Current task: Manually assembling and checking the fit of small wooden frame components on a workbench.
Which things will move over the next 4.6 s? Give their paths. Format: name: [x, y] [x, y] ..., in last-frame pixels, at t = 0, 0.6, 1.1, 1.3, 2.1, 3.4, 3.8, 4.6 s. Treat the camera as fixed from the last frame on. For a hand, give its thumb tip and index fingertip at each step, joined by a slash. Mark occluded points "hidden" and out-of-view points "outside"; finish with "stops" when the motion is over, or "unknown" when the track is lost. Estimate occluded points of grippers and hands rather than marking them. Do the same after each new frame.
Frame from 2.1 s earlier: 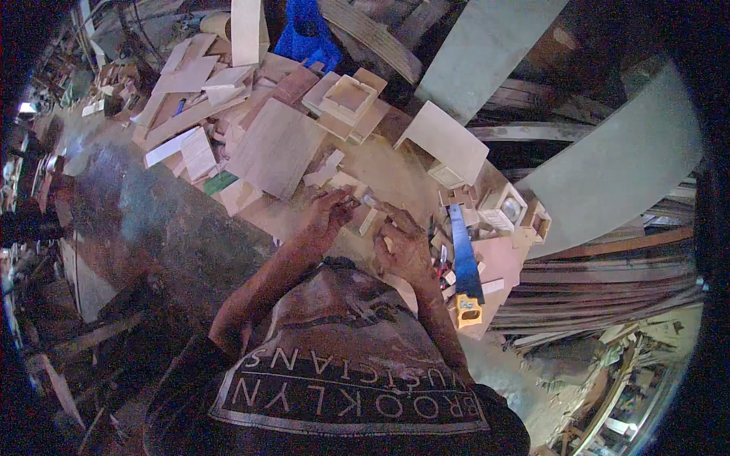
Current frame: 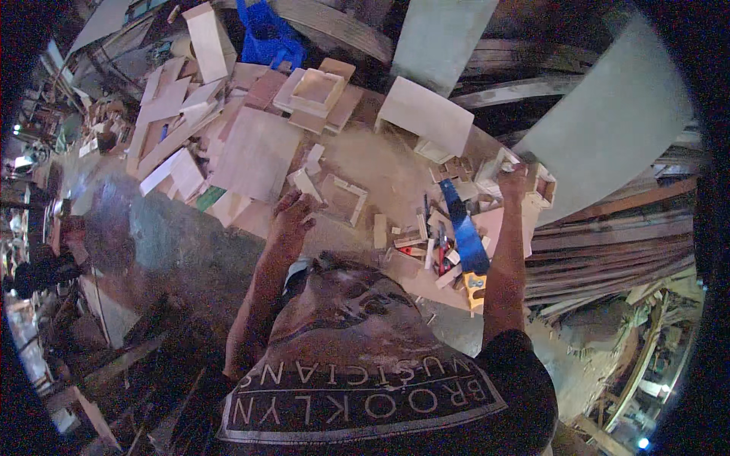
thin wooden strip: [306, 199] [301, 202] [309, 194] [317, 193] [320, 188] [345, 188] stops
left hand: [304, 199]/[305, 193] [297, 201]/[297, 193] [298, 207]/[298, 204] [314, 200]/[309, 190] [324, 199]/[313, 190] [321, 190]/[324, 178] [324, 193]/[327, 178] [324, 194]/[330, 183]
right hand: [513, 178]/[522, 171] [491, 169]/[508, 160] [497, 165]/[520, 161] [469, 173]/[491, 168] [413, 186]/[428, 172] [368, 205]/[375, 196] [364, 211]/[370, 204] [363, 212]/[367, 207]

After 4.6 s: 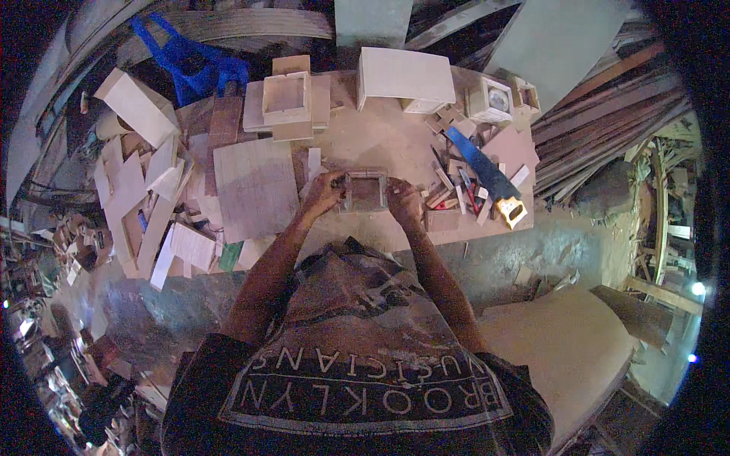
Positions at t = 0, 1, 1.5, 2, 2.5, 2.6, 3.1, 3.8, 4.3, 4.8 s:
right hand: [389, 187]/[390, 181] [375, 182]/[363, 164] [369, 179]/[361, 165] [371, 175]/[362, 158] [391, 181]/[393, 163] [390, 182]/[390, 164] [388, 181]/[387, 170] [382, 196]/[387, 198] stops

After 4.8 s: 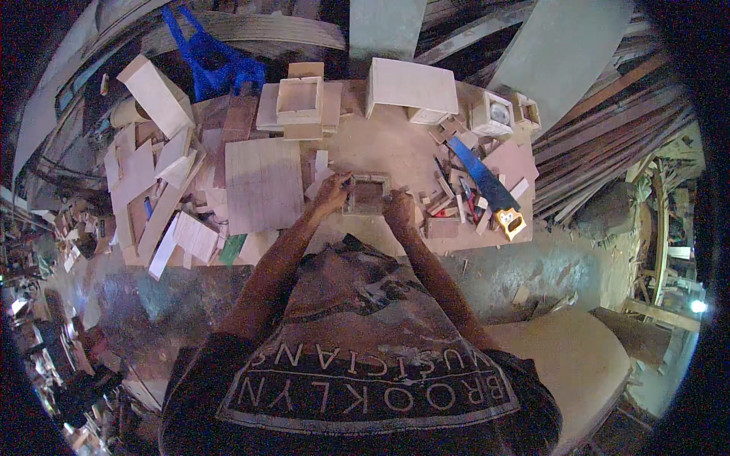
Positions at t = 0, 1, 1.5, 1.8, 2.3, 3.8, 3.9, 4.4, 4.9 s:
left hand: [351, 187]/[351, 173] [346, 191]/[359, 179] [355, 190]/[368, 176] [336, 192]/[345, 176] [345, 200]/[352, 187] [352, 198]/[342, 177] [355, 196]/[347, 177] [352, 192]/[351, 189] [352, 191]/[355, 182]
right hand: [384, 201]/[391, 201] [333, 220]/[347, 198] [334, 208]/[339, 200] [336, 238]/[349, 223] [357, 235]/[358, 224] [353, 207]/[359, 200] [353, 205]/[360, 197] [373, 189]/[372, 171] [375, 184]/[365, 176]

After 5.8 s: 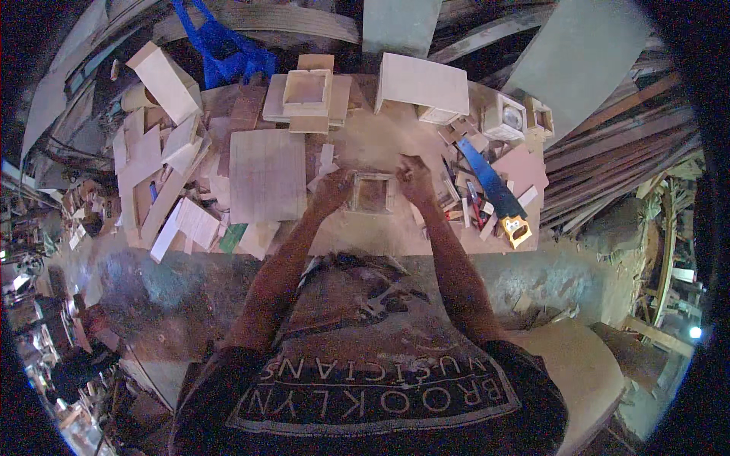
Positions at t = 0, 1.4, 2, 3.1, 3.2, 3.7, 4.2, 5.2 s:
left hand: [345, 188]/[347, 177] [353, 186]/[352, 174] [353, 187]/[352, 168] [353, 190]/[354, 172] [354, 191]/[355, 171] [353, 189]/[353, 169] [353, 189]/[352, 171] [349, 194]/[343, 156]
right hand: [388, 174]/[389, 156] [386, 186]/[387, 174] [386, 185]/[385, 174] [385, 195]/[393, 186] [382, 198]/[389, 192] [385, 195]/[390, 187] [388, 183]/[389, 173] [405, 193]/[408, 168]

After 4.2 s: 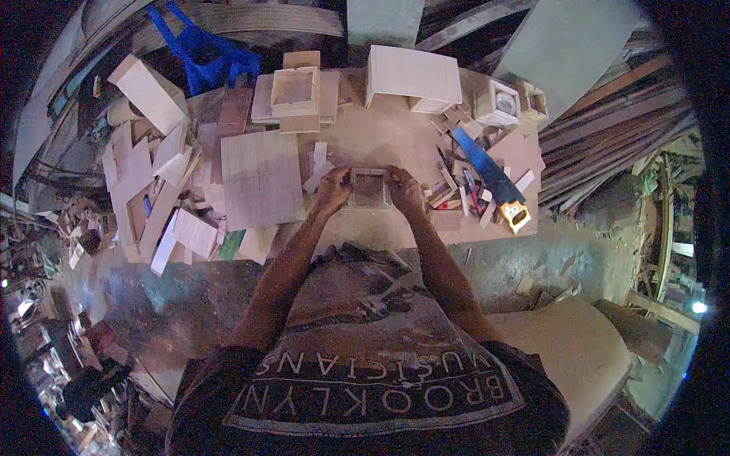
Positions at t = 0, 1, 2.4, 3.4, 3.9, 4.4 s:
left hand: [352, 184]/[350, 167] [349, 190]/[340, 152] [347, 205]/[352, 165] [345, 204]/[347, 166] [349, 209]/[347, 164] [346, 181]/[345, 165]
right hand: [387, 177]/[387, 167] [404, 186]/[406, 161] [384, 202]/[385, 164] [386, 204]/[383, 162] [384, 195]/[391, 161] [382, 184]/[385, 178]

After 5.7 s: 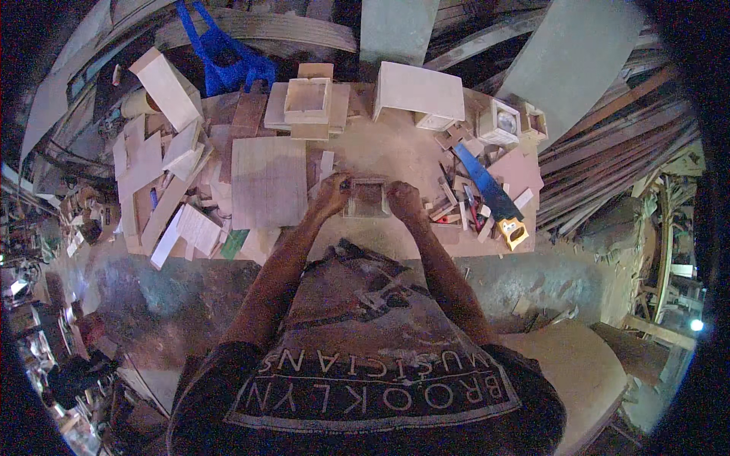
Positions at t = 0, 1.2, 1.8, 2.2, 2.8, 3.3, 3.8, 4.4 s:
left hand: [350, 190]/[352, 176] [354, 191]/[353, 175] [353, 189]/[353, 176] [350, 184]/[349, 167] [364, 185]/[373, 177] [362, 190]/[374, 181] [361, 178]/[363, 171] [360, 189]/[370, 179]
right hand: [388, 191]/[391, 187] [390, 186]/[387, 178] [389, 186]/[389, 168] [389, 193]/[395, 179] [382, 204]/[389, 199] stops

